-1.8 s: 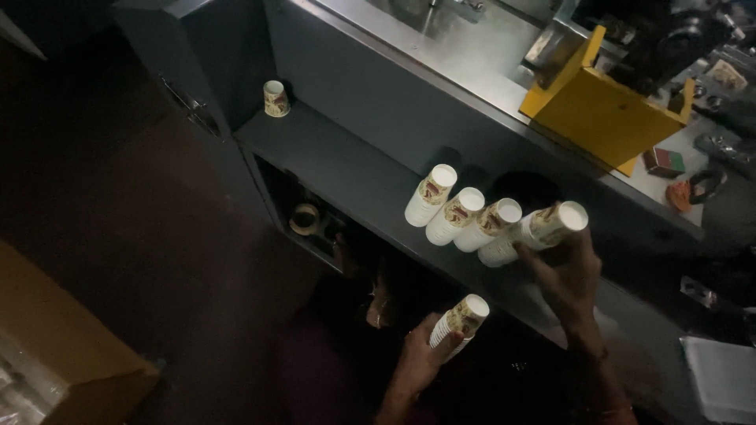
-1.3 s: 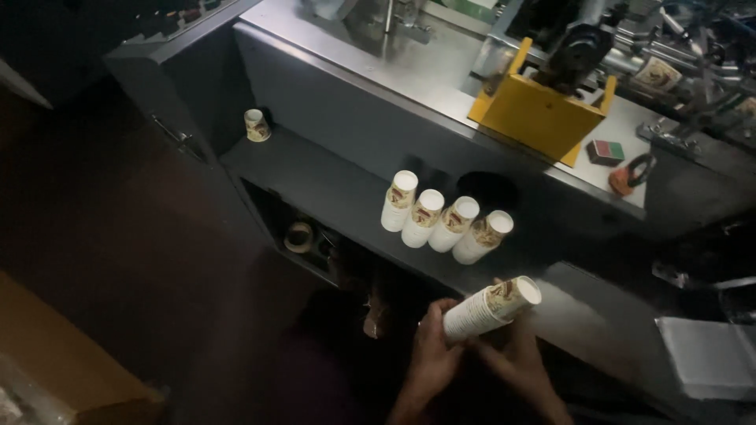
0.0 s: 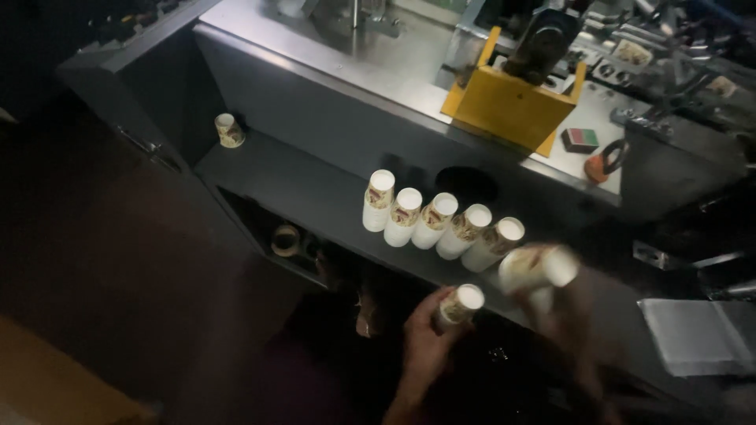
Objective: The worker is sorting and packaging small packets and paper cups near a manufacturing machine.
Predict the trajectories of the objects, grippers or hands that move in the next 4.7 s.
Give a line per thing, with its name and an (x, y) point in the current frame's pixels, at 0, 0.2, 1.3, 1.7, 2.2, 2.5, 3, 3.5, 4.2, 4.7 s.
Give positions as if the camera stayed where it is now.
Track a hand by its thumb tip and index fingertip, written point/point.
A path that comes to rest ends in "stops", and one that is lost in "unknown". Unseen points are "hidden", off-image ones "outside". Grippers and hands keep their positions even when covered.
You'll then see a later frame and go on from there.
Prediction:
short stack of paper cups: (457, 307) (507, 293) (510, 250) stops
long stack of paper cups: hidden hidden outside (563, 310) (654, 364) (562, 316) (552, 232) (552, 225) (558, 293) (555, 256)
stack of paper cups: hidden hidden hidden hidden hidden hidden (448, 322) (440, 324) (492, 331) (470, 335)
left hand: (471, 324)/(456, 290) (502, 333)/(483, 285) unknown
right hand: (499, 294)/(527, 255) (503, 308)/(517, 281) unknown

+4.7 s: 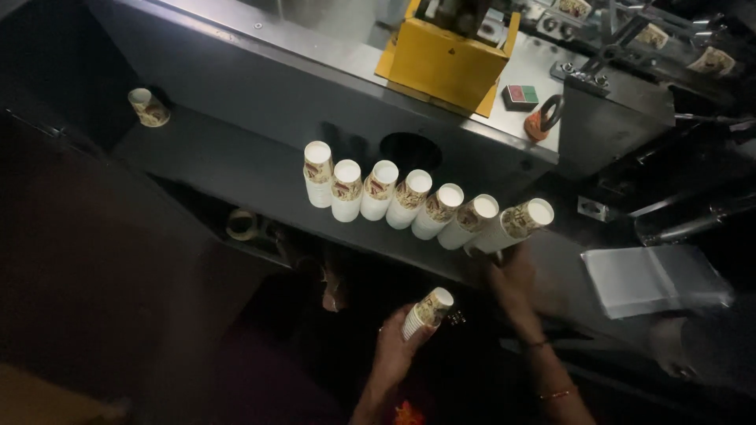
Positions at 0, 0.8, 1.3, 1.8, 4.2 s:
stack of paper cups: (426, 315) (434, 305) (503, 308) (526, 248) (524, 243)
short stack of paper cups: hidden hidden hidden (438, 332) (551, 263)
left hand: (431, 324)/(418, 308) (440, 315)/(429, 301) (488, 328)/(476, 296) (442, 348)/(434, 317) (476, 292)/(474, 275)
right hand: (479, 253)/(502, 231) (511, 233)/(536, 203) (484, 332)/(500, 300) (500, 272)/(520, 251) outside

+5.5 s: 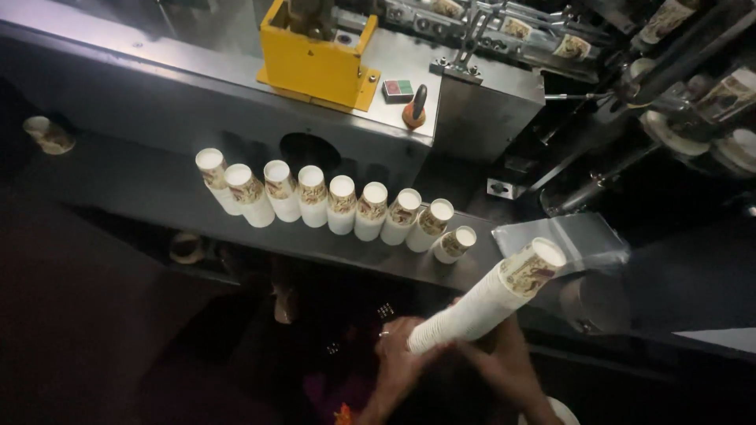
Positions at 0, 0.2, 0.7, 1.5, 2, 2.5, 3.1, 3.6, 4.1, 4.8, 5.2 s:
long stack of paper cups: (488, 301) (536, 231) (481, 218) (523, 200) (474, 299) (492, 235) (497, 236) (489, 239) stops
stack of paper cups: hidden (413, 313) (405, 314) (408, 311) (410, 317) (412, 324) (413, 324) (428, 314) (500, 299) (518, 252) (524, 250)
small stack of paper cups: hidden hidden hidden hidden hidden hidden hidden hidden (429, 333) (412, 333) (545, 310)
left hand: (449, 346)/(428, 325) (422, 329)/(402, 319) (411, 329)/(396, 319) (413, 325)/(403, 318) (441, 338)/(429, 313) (419, 338)/(407, 320) (421, 337)/(411, 321) (435, 327)/(425, 304) (432, 352)/(420, 313) (420, 351)/(406, 319) (489, 349)/(484, 299)
right hand: (455, 337)/(471, 295) (468, 274)/(489, 244) (442, 249)/(474, 220) (471, 232)/(499, 200) (445, 332)/(459, 291) (458, 257)/(486, 239) (483, 244)/(507, 224) (470, 293)/(489, 264) (465, 326)/(493, 296) (496, 275)/(533, 251) (526, 316)/(536, 290)

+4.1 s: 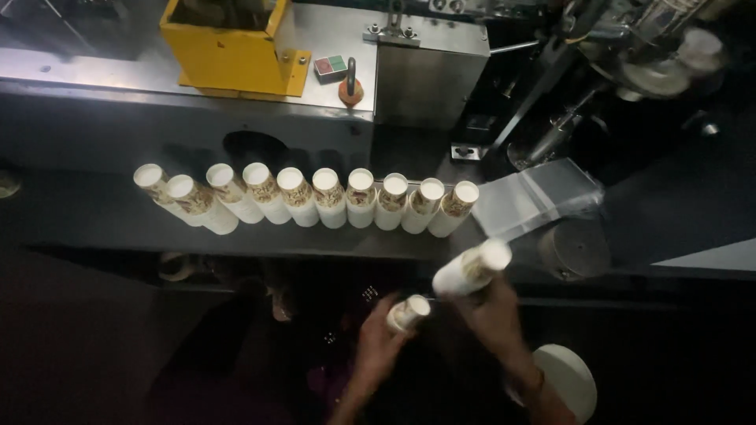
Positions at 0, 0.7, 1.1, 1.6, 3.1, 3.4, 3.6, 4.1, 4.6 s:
stack of paper cups: (471, 268) (482, 218) (487, 215) (487, 215) (487, 215) (487, 215) (487, 215) (494, 244) (424, 316)
small stack of paper cups: (408, 314) (391, 318) (501, 280) (455, 167) (451, 159) stops
clear plastic bag: hidden hidden hidden hidden (451, 316) (438, 324) (444, 364) (484, 262) (422, 316)
left hand: (417, 331)/(401, 295) (405, 332)/(389, 303) (467, 320)/(453, 271) (342, 347)/(339, 339) (427, 302)/(434, 279) (437, 325)/(432, 324) (429, 344)/(425, 353) (471, 231)/(472, 223) (429, 269)/(432, 264)
right hand: (445, 300)/(469, 266) (468, 244)/(501, 214) (495, 282)/(503, 254) (465, 177)/(469, 145) (454, 294)/(450, 264) (446, 327)/(447, 324) (465, 353)/(458, 360) (497, 205)/(493, 199) (414, 321)/(415, 307)

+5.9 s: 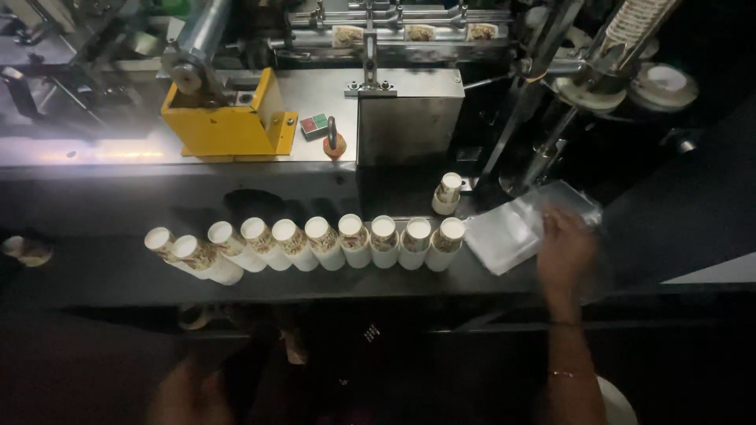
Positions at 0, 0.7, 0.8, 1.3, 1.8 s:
clear plastic bag: (532, 224) (417, 341) (412, 353) (413, 349) (441, 393)
right hand: (540, 222)/(539, 223) (428, 344)/(426, 337) (431, 341)/(428, 334) (430, 350)/(422, 329) (449, 365)/(448, 376)

